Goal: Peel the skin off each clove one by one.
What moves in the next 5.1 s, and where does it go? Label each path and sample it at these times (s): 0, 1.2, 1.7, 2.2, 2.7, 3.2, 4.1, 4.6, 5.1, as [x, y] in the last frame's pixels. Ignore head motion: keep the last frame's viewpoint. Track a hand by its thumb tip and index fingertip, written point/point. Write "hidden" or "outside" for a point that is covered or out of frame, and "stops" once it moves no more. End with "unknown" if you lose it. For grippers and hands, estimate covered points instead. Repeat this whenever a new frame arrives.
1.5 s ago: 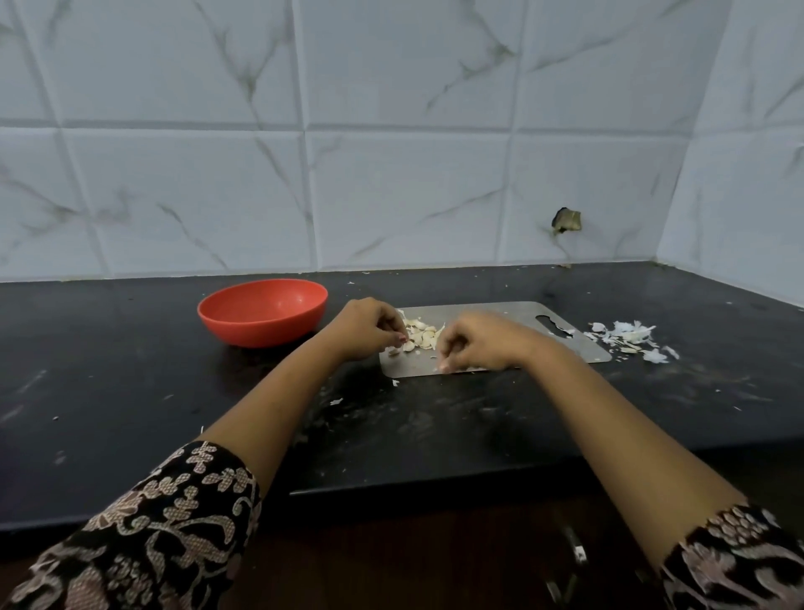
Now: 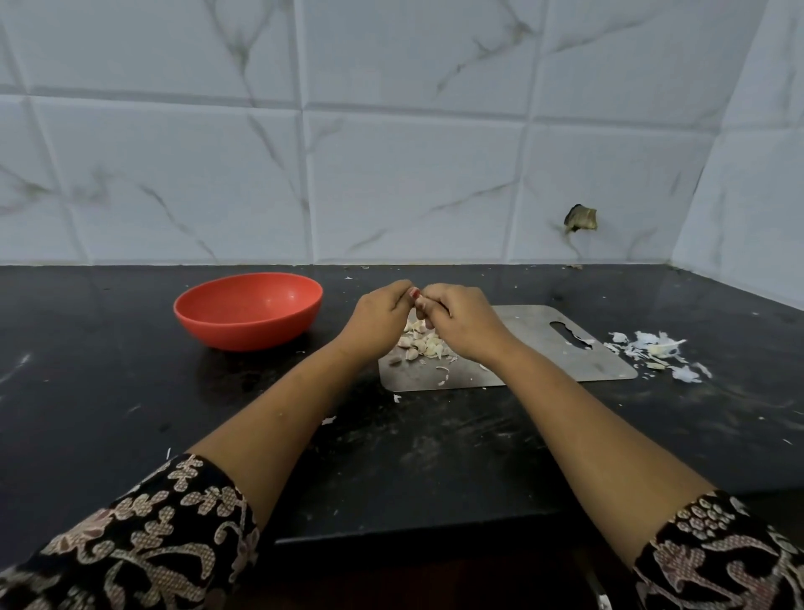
left hand: [413, 285]/[413, 310] [408, 282]/[406, 310] [406, 277]/[405, 307] [414, 280]/[412, 308] [406, 277]/[399, 304] [414, 287]/[419, 310] [412, 278]/[419, 304] [405, 307]/[400, 319] [412, 281]/[406, 311]
right hand: [418, 296]/[420, 319] [412, 300]/[414, 321] [414, 300]/[411, 307] [423, 295]/[421, 298] [421, 291]/[417, 295] [426, 291]/[422, 297] [424, 283]/[417, 290] [425, 302]/[407, 304] [421, 290]/[416, 291]

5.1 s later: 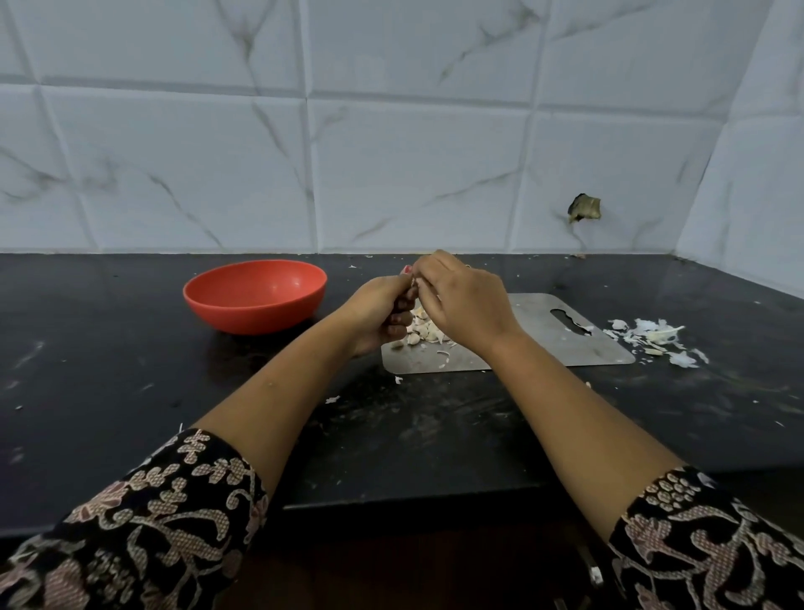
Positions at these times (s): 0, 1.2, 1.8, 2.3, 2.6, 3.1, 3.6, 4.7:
small garlic clove: [413, 278] [420, 274] hidden hidden hidden hidden [260, 260] hidden
left hand: [414, 267]/[408, 296] [416, 271]/[419, 295] [399, 282]/[400, 308] [397, 295]/[393, 317] [388, 306]/[385, 322] [330, 284]/[341, 276] [256, 255]/[276, 236] [383, 269]/[394, 280]
right hand: [422, 275]/[417, 277] [424, 271]/[425, 280] [453, 306]/[448, 315] [492, 307]/[471, 317] [418, 315]/[406, 319] [391, 346]/[378, 351] [300, 277]/[291, 274] [396, 269]/[390, 268]

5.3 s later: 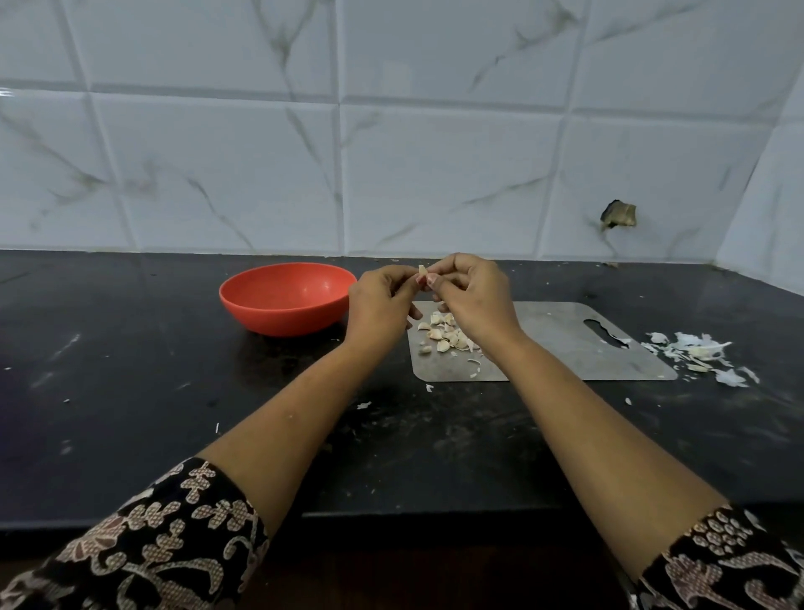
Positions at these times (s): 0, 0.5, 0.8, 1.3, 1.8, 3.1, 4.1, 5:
small garlic clove: [422, 272] [429, 281] [430, 289] [428, 272] [426, 269] [429, 282] [423, 271] [431, 278]
left hand: [418, 272]/[431, 275] [422, 281]/[425, 285] [425, 287]/[419, 295] [417, 277]/[425, 274] [418, 272]/[426, 274] [427, 285]/[421, 289] [423, 277]/[422, 268] [419, 284]/[430, 270]
right hand: [430, 275]/[427, 276] [440, 275]/[430, 283] [439, 282]/[431, 290] [439, 269]/[430, 278] [445, 266]/[436, 275] [440, 282]/[430, 287] [452, 264]/[440, 272] [438, 276]/[431, 282]

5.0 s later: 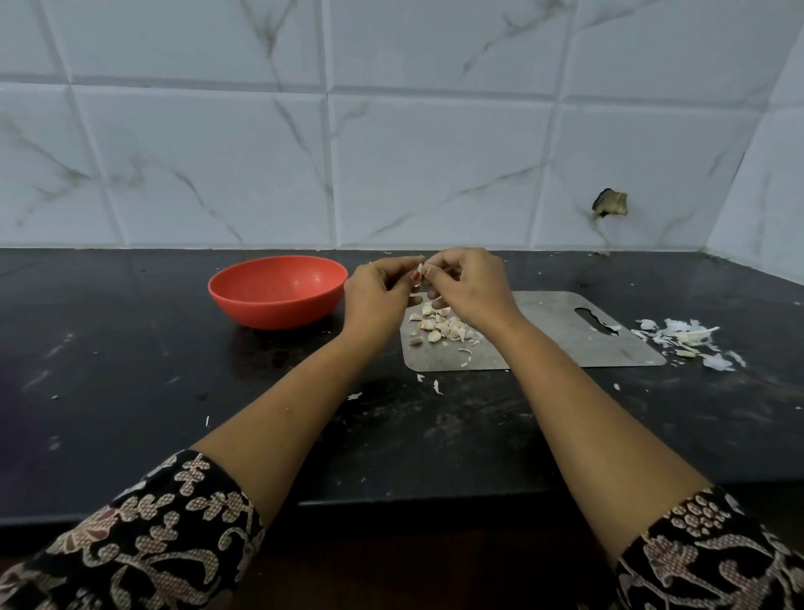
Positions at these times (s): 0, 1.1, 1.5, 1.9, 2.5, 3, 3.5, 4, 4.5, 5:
small garlic clove: [421, 269] [421, 281] [420, 274] [397, 275] [378, 261] hidden hidden hidden hidden hidden
left hand: [409, 275]/[420, 261] [408, 286]/[423, 271] [408, 276]/[420, 269] [388, 274]/[402, 274] [375, 261]/[375, 246] [295, 255]/[296, 252] [371, 278]/[375, 276] [432, 336]/[440, 336] [423, 330]/[444, 326] [422, 321]/[433, 317]
right hand: [428, 267]/[421, 273] [428, 279]/[424, 289] [434, 272]/[425, 280] [419, 320]/[416, 323] [384, 269]/[376, 262] [316, 281]/[309, 270] [408, 349]/[389, 349] [459, 398]/[443, 400] [486, 338]/[476, 323] [456, 338]/[454, 326]

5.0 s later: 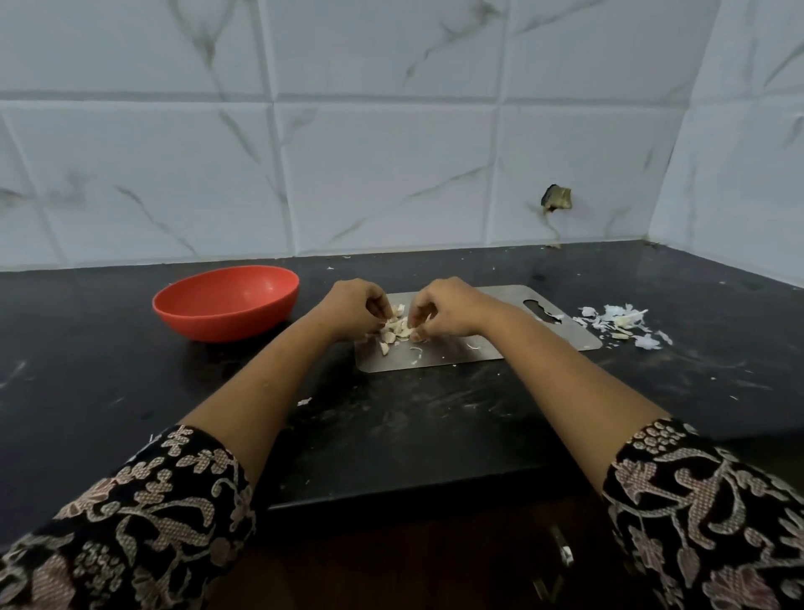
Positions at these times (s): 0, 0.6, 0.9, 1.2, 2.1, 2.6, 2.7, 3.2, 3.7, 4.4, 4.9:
small garlic clove: hidden hidden hidden [397, 301] [393, 274] [397, 282] [397, 283] [394, 281] stops
left hand: [377, 322]/[388, 317] [377, 307]/[389, 305] [358, 312]/[384, 310] [380, 307]/[391, 302] [383, 276]/[385, 276] [385, 280]/[388, 280] [385, 280]/[388, 280] [388, 283]/[389, 278] [386, 273]/[406, 275] [386, 275]/[396, 275] [392, 277]/[398, 277]
right hand: [411, 337]/[408, 325] [428, 306]/[404, 307] [409, 324]/[391, 323] [411, 297]/[394, 299] [400, 273]/[412, 256] [411, 275]/[421, 252] [409, 276]/[420, 252] [405, 283]/[421, 255] [398, 269]/[426, 248] [391, 280]/[394, 275] [402, 273]/[399, 270]

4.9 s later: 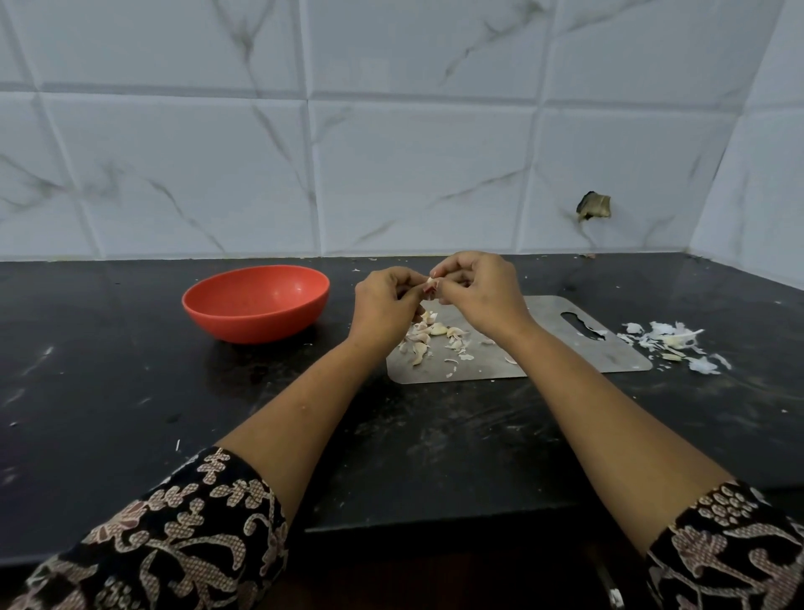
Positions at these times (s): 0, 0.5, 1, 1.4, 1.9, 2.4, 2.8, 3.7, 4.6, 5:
small garlic clove: [431, 283] [430, 283] [431, 282] [429, 280] [430, 279] [433, 277] [414, 284] [435, 294] [426, 281] [430, 286]
left hand: [425, 284]/[433, 284] [424, 287]/[432, 286] [427, 286]/[428, 288] [421, 281]/[430, 278] [421, 281]/[430, 272] [423, 280]/[434, 274] [408, 282]/[422, 282] [429, 293]/[443, 297] [421, 291]/[434, 291] [424, 277]/[430, 287]
right hand: [437, 280]/[434, 277] [438, 282]/[463, 258] [441, 283]/[464, 257] [437, 279]/[429, 271] [435, 276]/[428, 271] [446, 278]/[454, 261] [444, 309]/[440, 304] [434, 291]/[438, 292] [433, 283]/[436, 287] [434, 290]/[441, 292]

